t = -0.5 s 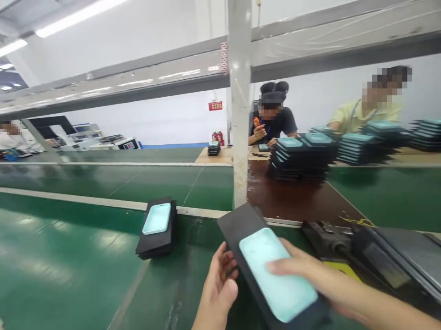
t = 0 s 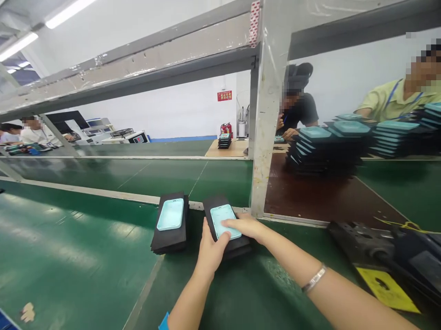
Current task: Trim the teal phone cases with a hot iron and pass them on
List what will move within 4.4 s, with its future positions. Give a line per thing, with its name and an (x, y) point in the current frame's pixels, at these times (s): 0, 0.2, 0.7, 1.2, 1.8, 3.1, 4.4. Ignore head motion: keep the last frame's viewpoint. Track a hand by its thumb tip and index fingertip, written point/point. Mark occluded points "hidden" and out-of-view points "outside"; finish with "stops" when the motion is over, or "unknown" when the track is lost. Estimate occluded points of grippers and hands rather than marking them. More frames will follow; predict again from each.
stack of black pads with teal phone cases: (226, 231) (228, 229) (228, 222) stops
teal phone case on a black pad: (225, 222) (226, 221) (228, 219) (323, 322) (334, 326) stops
black soldering iron: (396, 264) (396, 264) (396, 264) (396, 264) (396, 264) outside outside
left hand: (225, 230)/(212, 213) (226, 230)/(212, 213) (231, 220)/(214, 206) (300, 283)/(271, 242) (295, 277)/(302, 269) (292, 272)/(295, 266) (294, 271)/(297, 268)
right hand: (225, 220)/(228, 218) (229, 219)/(232, 210) (235, 218)/(240, 203) outside/(329, 273) outside outside outside

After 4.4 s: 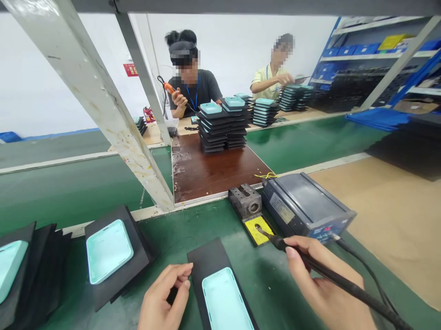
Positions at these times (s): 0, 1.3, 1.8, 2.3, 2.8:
black soldering iron: (307, 259) (302, 282) (310, 257) (303, 256) (302, 260)
right hand: (292, 251)/(288, 246) (287, 272)/(276, 261) (298, 260)/(296, 243) (283, 253)/(283, 246) (280, 252)/(279, 247)

